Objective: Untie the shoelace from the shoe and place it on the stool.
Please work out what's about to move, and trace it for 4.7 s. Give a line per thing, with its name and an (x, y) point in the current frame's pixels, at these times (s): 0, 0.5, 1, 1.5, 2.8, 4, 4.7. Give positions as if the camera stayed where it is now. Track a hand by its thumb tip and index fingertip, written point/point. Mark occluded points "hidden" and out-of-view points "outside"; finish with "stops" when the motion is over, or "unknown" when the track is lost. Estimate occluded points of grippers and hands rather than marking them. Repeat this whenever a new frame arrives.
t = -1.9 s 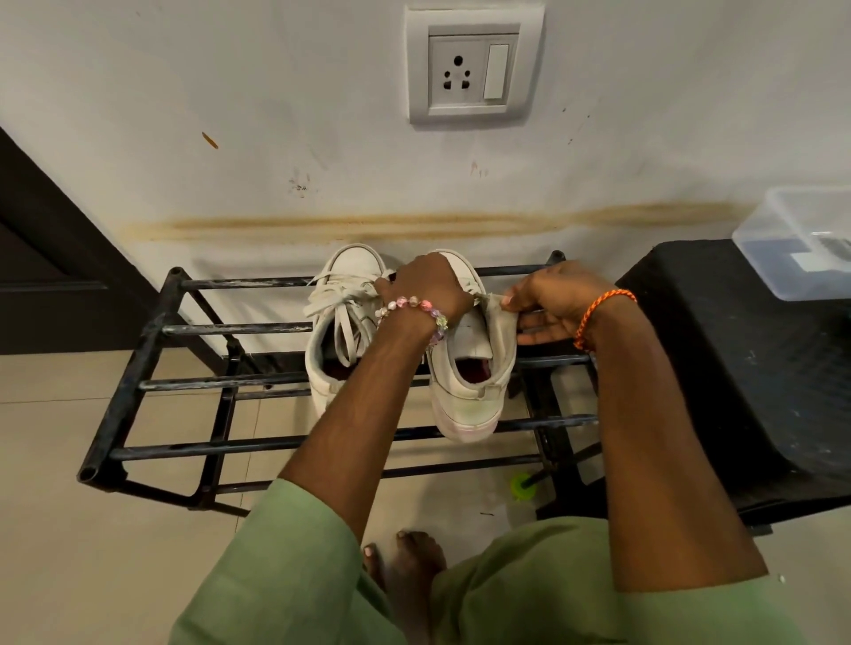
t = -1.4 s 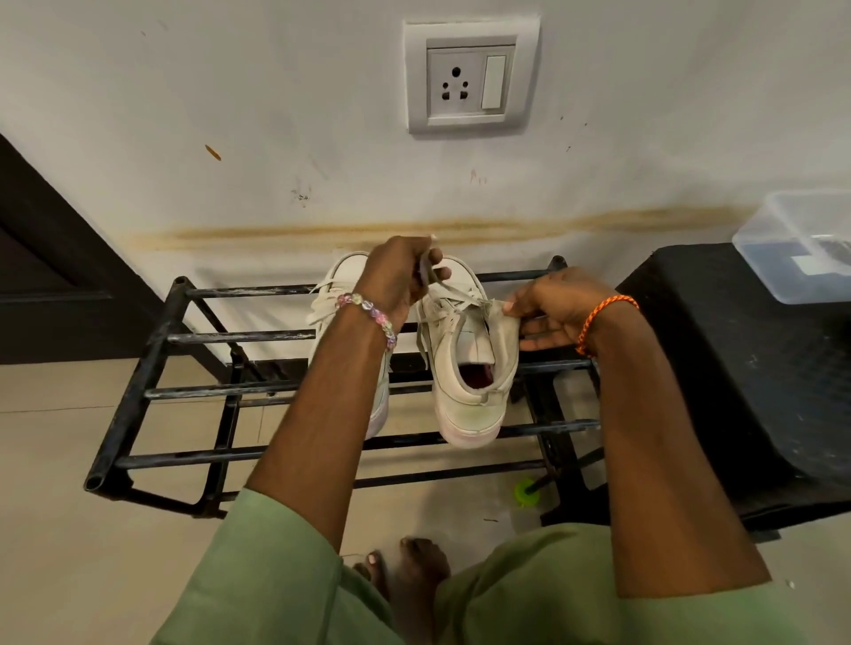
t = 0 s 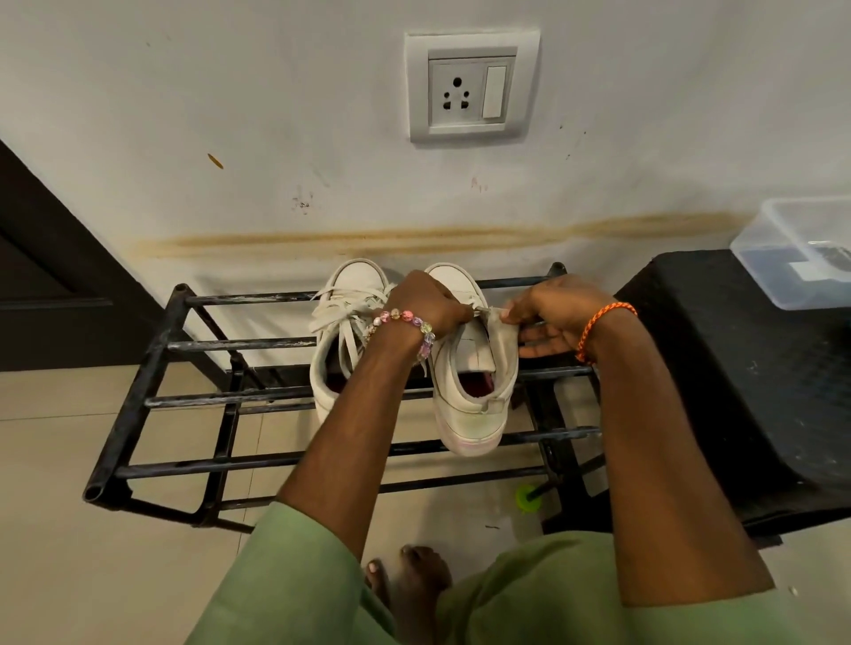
white shoelace: (476, 310) (444, 294) (463, 307) (430, 285) (483, 296) (474, 307) (473, 273)
left hand: (474, 309)/(461, 312) (418, 232)/(422, 237) (449, 298)/(450, 306) (346, 234)/(354, 230) (462, 330)/(450, 319) (450, 317)/(439, 337) (451, 319)/(443, 341)
right hand: (502, 320)/(503, 312) (502, 321)/(504, 315) (502, 321)/(502, 314) (502, 321)/(502, 315) (497, 284)/(495, 288) (496, 260)/(485, 266) (496, 219)/(499, 224)

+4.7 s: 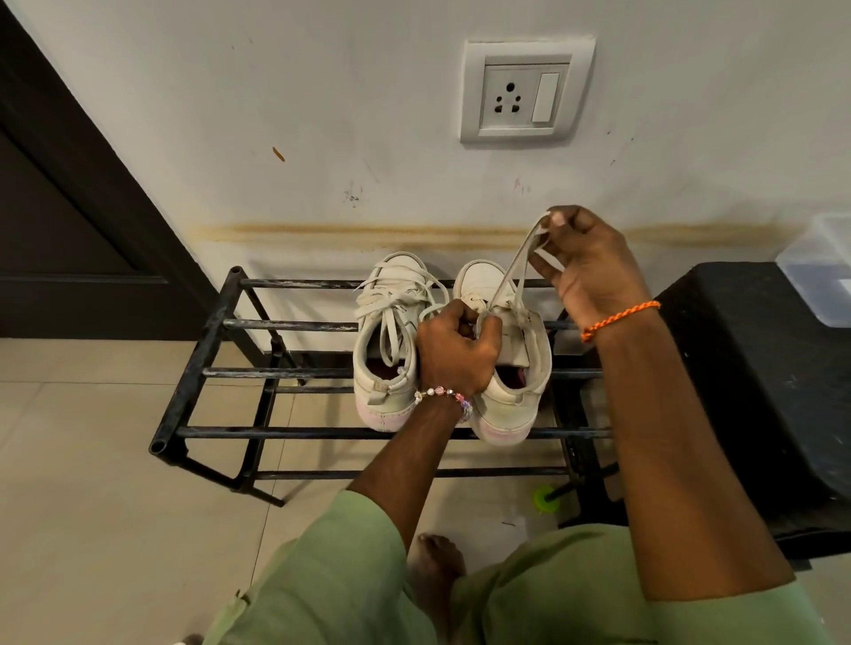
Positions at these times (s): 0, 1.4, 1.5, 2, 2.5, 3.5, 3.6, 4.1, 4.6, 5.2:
white shoelace: (516, 269) (504, 311) (504, 312) (514, 283) (564, 289) (530, 305) (532, 304) (487, 300) (523, 304) (506, 279)
left hand: (489, 312)/(480, 332) (488, 314)/(482, 331) (487, 314)/(481, 331) (491, 317)/(481, 334) (485, 316)/(476, 337) (505, 284)/(507, 284) (508, 284)/(510, 284) (461, 267)/(449, 265) (513, 298)/(501, 285) (504, 257)/(503, 254)
right hand: (541, 218)/(545, 222) (498, 319)/(499, 314) (496, 318)/(496, 313) (510, 251)/(503, 260) (607, 223)/(605, 223) (526, 306)/(533, 315) (527, 304)/(533, 314) (526, 305)/(533, 311) (529, 305)/(532, 315) (521, 304)/(524, 305)

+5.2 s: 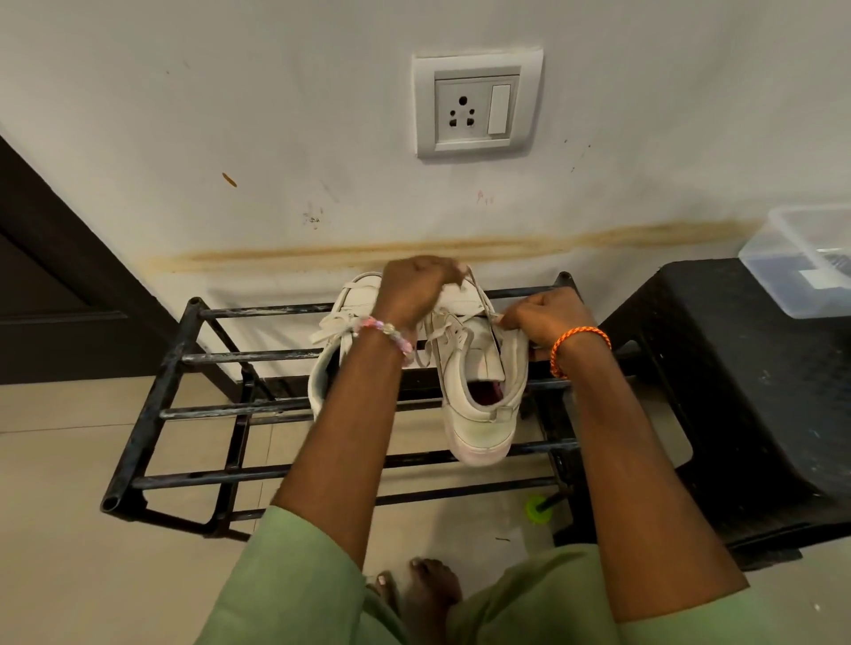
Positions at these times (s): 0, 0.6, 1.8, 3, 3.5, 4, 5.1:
white shoelace: (473, 295) (476, 320) (467, 322) (481, 321) (456, 305) (476, 318) (467, 322)
left hand: (469, 274)/(469, 271) (470, 319)/(464, 317) (451, 319)/(446, 323) (477, 318)/(469, 321) (441, 278)/(442, 292) (465, 305)/(459, 309) (446, 315)/(442, 323)
right hand: (492, 319)/(495, 320) (490, 322)/(494, 325) (491, 324)/(495, 322) (490, 326)/(492, 324) (489, 325)/(492, 321) (491, 326)/(496, 322) (467, 319)/(456, 311)

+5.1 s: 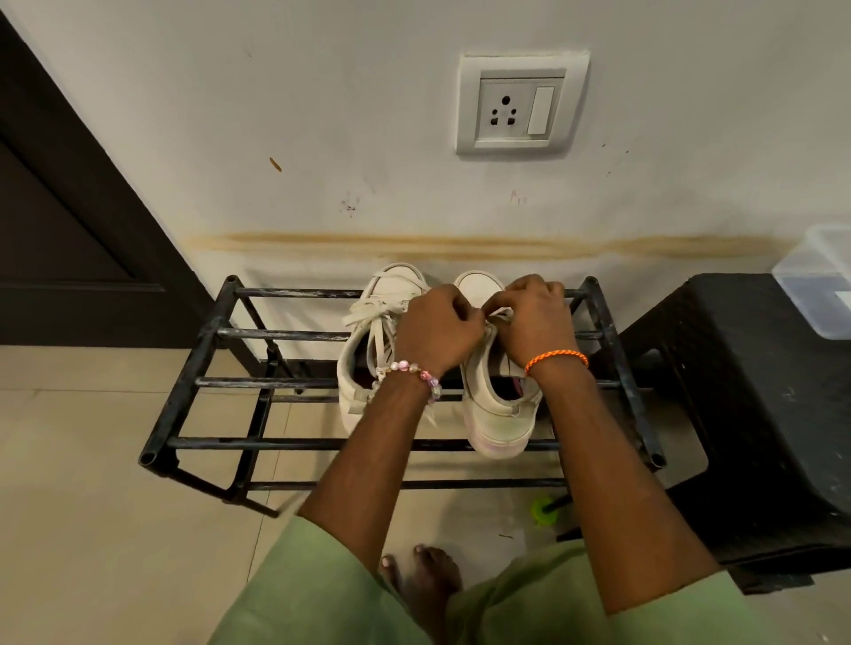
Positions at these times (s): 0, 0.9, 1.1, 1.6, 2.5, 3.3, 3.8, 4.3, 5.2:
white shoelace: (495, 315) (481, 320) (491, 315) (501, 287) (508, 282) (481, 312) (500, 310) (506, 291) (511, 297)
left hand: (476, 306)/(471, 314) (504, 336)/(476, 326) (486, 333)/(471, 328) (477, 338)/(468, 335) stops
right hand: (495, 313)/(484, 304) (500, 309)/(486, 307) (491, 317)/(484, 306) (525, 256)/(533, 252) (534, 249)/(544, 247) (498, 307)/(497, 307) (520, 291)/(515, 295) (523, 267)/(525, 264) (539, 279)/(533, 285)

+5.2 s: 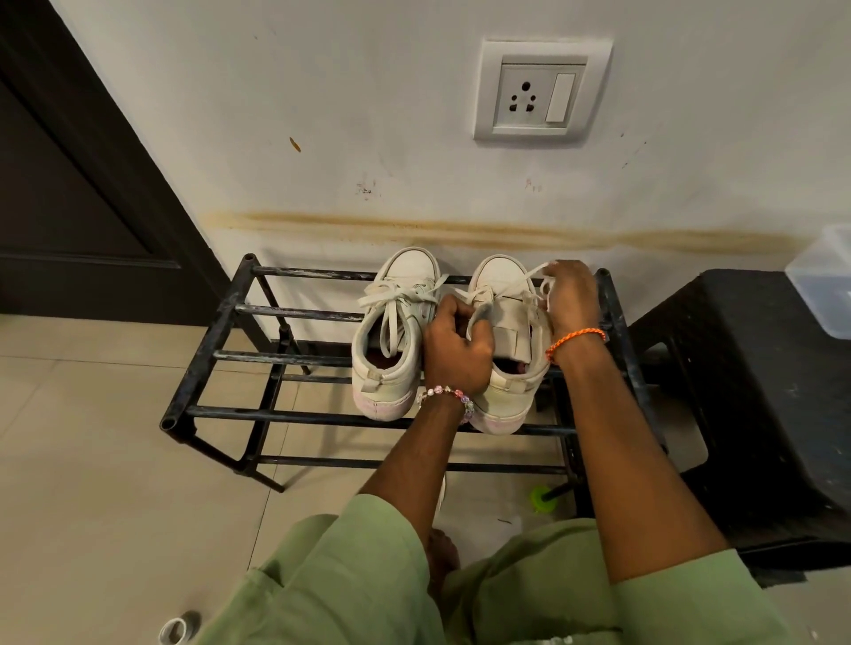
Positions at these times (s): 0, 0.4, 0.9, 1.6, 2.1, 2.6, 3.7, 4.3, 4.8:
white shoelace: (519, 283) (503, 295) (519, 291) (503, 292) (528, 297) (495, 281) (508, 286) (523, 277) (520, 294)
left hand: (482, 317)/(476, 322) (481, 316)/(475, 323) (482, 317)/(475, 322) (499, 275)/(497, 269) (517, 301)/(520, 286) (475, 264)/(484, 265) (492, 259)/(506, 254) (526, 273)/(525, 271) (510, 280)/(500, 284)
right hand: (547, 267)/(541, 272) (518, 280)/(517, 280) (551, 279)/(552, 294) (511, 296)/(537, 284) (540, 303)/(540, 310) (538, 304)/(541, 307) (537, 301)/(530, 298) (535, 298)/(530, 297) (527, 306)/(529, 302)

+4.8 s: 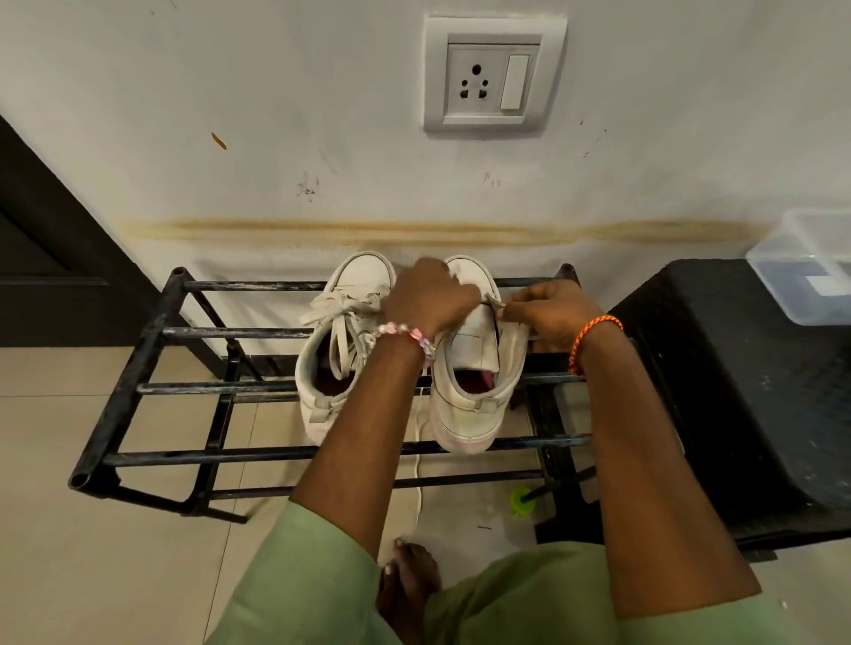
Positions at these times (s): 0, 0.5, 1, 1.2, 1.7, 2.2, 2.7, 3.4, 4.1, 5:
white shoelace: (487, 301) (481, 279) (486, 300) (491, 303) (458, 257) (489, 304) (446, 281) (453, 294) (471, 303) (496, 271)
left hand: (475, 287)/(465, 291) (483, 250)/(481, 254) (477, 287)/(467, 274) (486, 298)/(481, 300) (450, 214)/(456, 215) (479, 307)/(470, 310) (439, 246)/(445, 244) (448, 276)/(445, 285) (474, 318)/(458, 322) (479, 319)/(461, 326)
right hand: (495, 314)/(497, 309) (498, 313)/(499, 310) (497, 313)/(496, 311) (498, 313)/(497, 311) (497, 313)/(500, 311) (498, 312)/(497, 309) (496, 311)/(501, 309) (489, 358)/(500, 357) (466, 313)/(453, 297) (521, 213)/(524, 218)

